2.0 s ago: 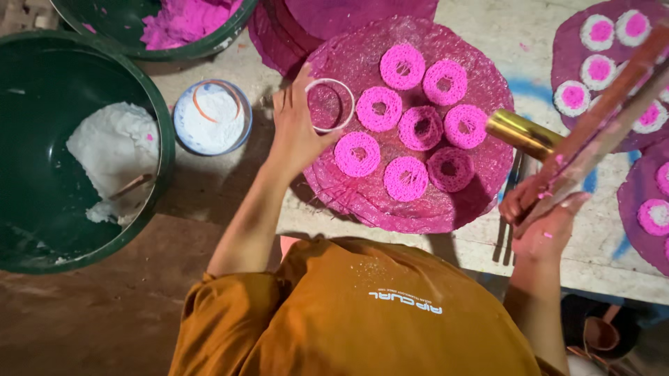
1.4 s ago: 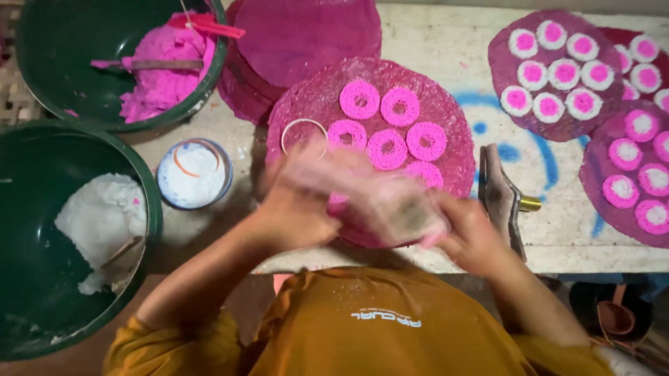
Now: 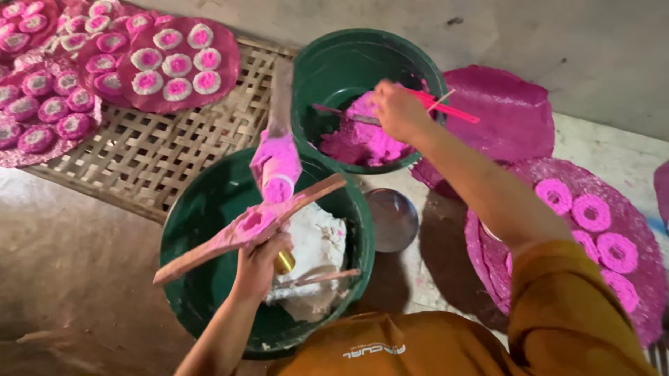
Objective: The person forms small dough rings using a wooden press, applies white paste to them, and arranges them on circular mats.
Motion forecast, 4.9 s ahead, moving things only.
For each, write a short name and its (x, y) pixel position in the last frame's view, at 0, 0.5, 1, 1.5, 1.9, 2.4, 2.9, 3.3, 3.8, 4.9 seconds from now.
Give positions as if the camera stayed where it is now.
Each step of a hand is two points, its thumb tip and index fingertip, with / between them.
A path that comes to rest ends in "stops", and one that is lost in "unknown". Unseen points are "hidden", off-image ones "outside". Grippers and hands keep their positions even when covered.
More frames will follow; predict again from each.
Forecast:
wooden press with wide brass nozzle, pink-stained: (259, 217) (229, 242) (217, 242) (228, 202) (372, 192) (359, 163) (343, 154) (316, 152) (524, 248) (574, 205)
wooden spatula coated in pink dough: (353, 116) (347, 131) (341, 144) (392, 160) (424, 185) (406, 175) (392, 190) (415, 114) (397, 124) (397, 124)
left hand: (286, 237)/(283, 225) (254, 255)/(253, 244) (250, 249)/(248, 242) (248, 201)/(215, 181) (391, 202)/(383, 169) (365, 173)/(349, 132) (354, 165)/(342, 138) (342, 176)/(334, 152) (492, 273)/(497, 234) (486, 138)/(513, 142)
right hand: (373, 109)/(365, 103) (379, 116)/(375, 108) (375, 151)/(373, 151) (441, 171)/(429, 167) (452, 196)/(430, 180) (446, 217)/(428, 177) (416, 216)/(405, 187) (440, 126)/(436, 86) (645, 256)/(639, 177) (614, 218)/(584, 249)

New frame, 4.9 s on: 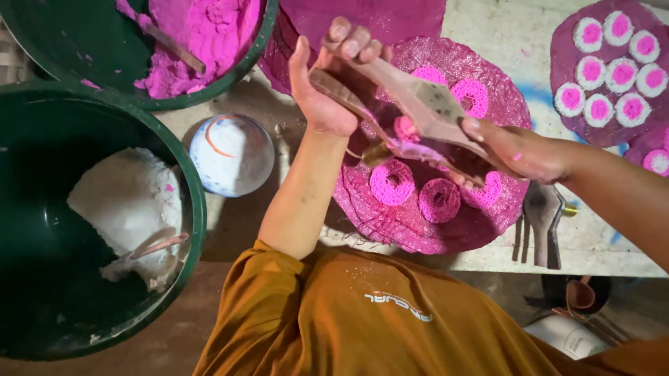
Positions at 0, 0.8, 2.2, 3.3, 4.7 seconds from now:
wooden press with wide brass nozzle, pink-stained: (423, 117) (403, 99) (534, 132) (534, 95) (522, 105)
wooden press with narrow brass nozzle, white-stained: (544, 214) (544, 214) (544, 214) (544, 214) (393, 89)
white plastic ring mold: (374, 143) (374, 143) (373, 128) (289, 208) hidden
left hand: (298, 45)/(334, 46) (301, 28)/(326, 36) (351, 146)/(360, 105) (293, 232)/(271, 173) (315, 1)/(328, 29)
right hand: (469, 123)/(450, 159) (437, 115)/(445, 141) (548, 186)/(511, 155) (530, 121)/(551, 128) (438, 93)/(442, 118)

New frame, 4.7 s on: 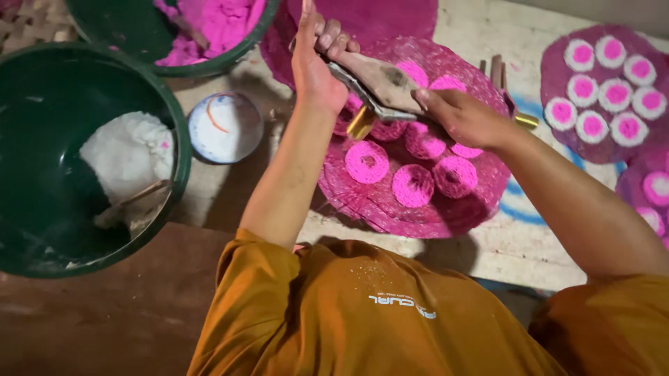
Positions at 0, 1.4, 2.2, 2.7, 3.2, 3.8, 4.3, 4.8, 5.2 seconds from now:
wooden press with narrow brass nozzle, white-stained: (378, 89) (415, 52) (328, 341) (32, 290) outside outside outside (71, 226) (37, 217)
wooden spatula coated in white dough: (133, 203) (133, 203) (133, 203) (124, 226) (116, 247) (152, 197) (132, 199) (67, 229) (29, 226)
left hand: (306, 5)/(318, 31) (325, 118)/(332, 75) (288, 345)/(324, 300) (13, 340)/(64, 283) outside outside (42, 244)/outside (113, 225)/(88, 200) (81, 224)/(25, 172)
right hand: (420, 94)/(427, 120) (444, 77)/(436, 100) (367, 356)/(374, 314) (139, 130)/(112, 126) (138, 226)/(128, 224) (159, 232)/(142, 230) (147, 193)/(156, 191) (103, 234)/(69, 229) (59, 225)/(40, 215)

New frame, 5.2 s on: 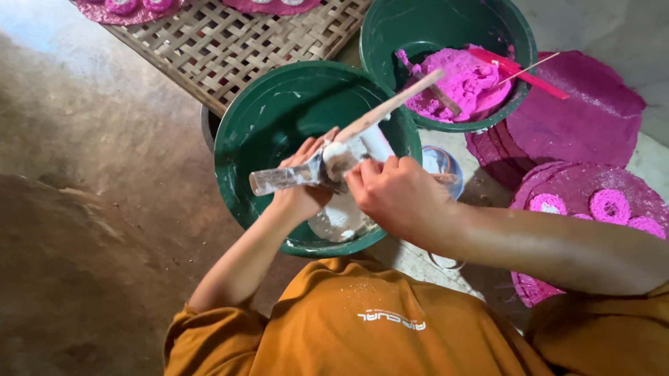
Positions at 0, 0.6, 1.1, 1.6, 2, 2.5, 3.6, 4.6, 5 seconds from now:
wooden press with narrow brass nozzle, white-stained: (332, 164) (321, 162) (313, 146) (280, 126) (287, 125) (255, 93) (667, 283) (644, 235) outside
wooden spatula coated in white dough: (361, 172) (351, 170) (355, 145) (315, 101) (337, 113) (334, 191) (414, 193) stops
left hand: (338, 180)/(338, 129) (337, 172)/(335, 132) (334, 165)/(322, 109) (299, 121)/(274, 93) (301, 122)/(279, 83) (285, 117)/(280, 96) (632, 307)/(648, 265) (595, 140)/(616, 145) (646, 115)/outside
right hand: (376, 181)/(370, 168) (373, 176)/(364, 159) (394, 156)/(389, 149) (359, 148)/(340, 104) (365, 152)/(354, 119) (376, 214)/(359, 175) outside/(654, 290) outside/(626, 288) outside

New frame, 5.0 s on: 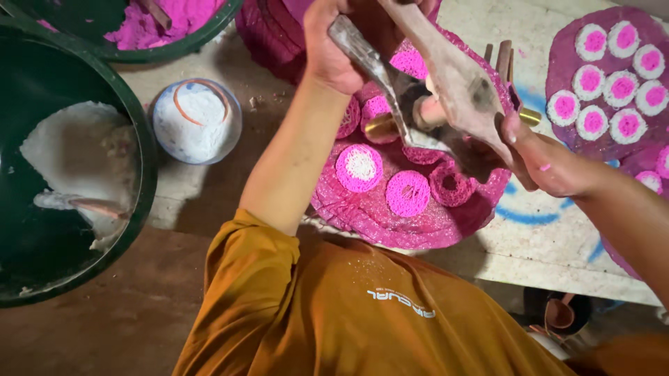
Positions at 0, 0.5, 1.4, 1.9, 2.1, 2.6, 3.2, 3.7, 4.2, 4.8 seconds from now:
wooden press with narrow brass nozzle, white-stained: (455, 99) (439, 98) (452, 80) (508, 92) (501, 98) (499, 101) (472, 127) (479, 153) (475, 157) (500, 147)
left hand: (343, 1)/outside outside/(366, 5) outside outside outside/(466, 2) outside (433, 28)/(441, 45) (437, 49)/(445, 63) (434, 68)/(441, 82) (467, 56)/(471, 72)
right hand: (501, 121)/(475, 158) (475, 117)/(461, 155) (487, 98)/(475, 133) (561, 113)/(528, 148) (544, 120)/(525, 134) (543, 120)/(507, 134) (521, 147)/(510, 175) (533, 176)/(506, 212) (518, 183)/(504, 203) (543, 174)/(527, 193)

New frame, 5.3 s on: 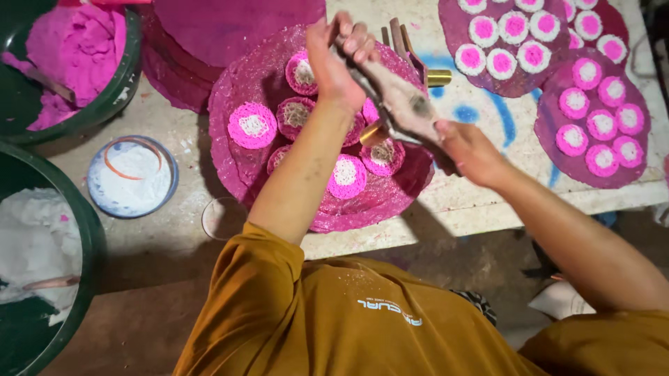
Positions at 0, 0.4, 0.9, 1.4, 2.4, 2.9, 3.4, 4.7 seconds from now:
wooden press with wide brass nozzle, pink-stained: (416, 68) (416, 68) (416, 68) (416, 68) (416, 68) (416, 68) (416, 68) (459, 118)
wooden press with narrow brass nozzle, white-stained: (406, 107) (404, 86) (355, 73) (225, 11) (207, 59) stops
round pink mesh mat with dough rings: (322, 127) (322, 127) (322, 127) (322, 127) (303, 179) (325, 185) (378, 188) (552, 164)
left hand: (325, 18)/(342, 39) (330, 6)/(342, 26) outside (159, 297)/(163, 285) (252, 222)/(255, 194) (267, 217)/(252, 185) (283, 184)/(269, 176) (441, 121)/(434, 101)
right hand: (440, 119)/(434, 147) (435, 102)/(439, 116) (392, 84)/(393, 105) (239, 31)/(260, 35) (411, 133)/(414, 125) (413, 121)/(420, 109) (444, 140)/(444, 134) (557, 192)/(564, 193)

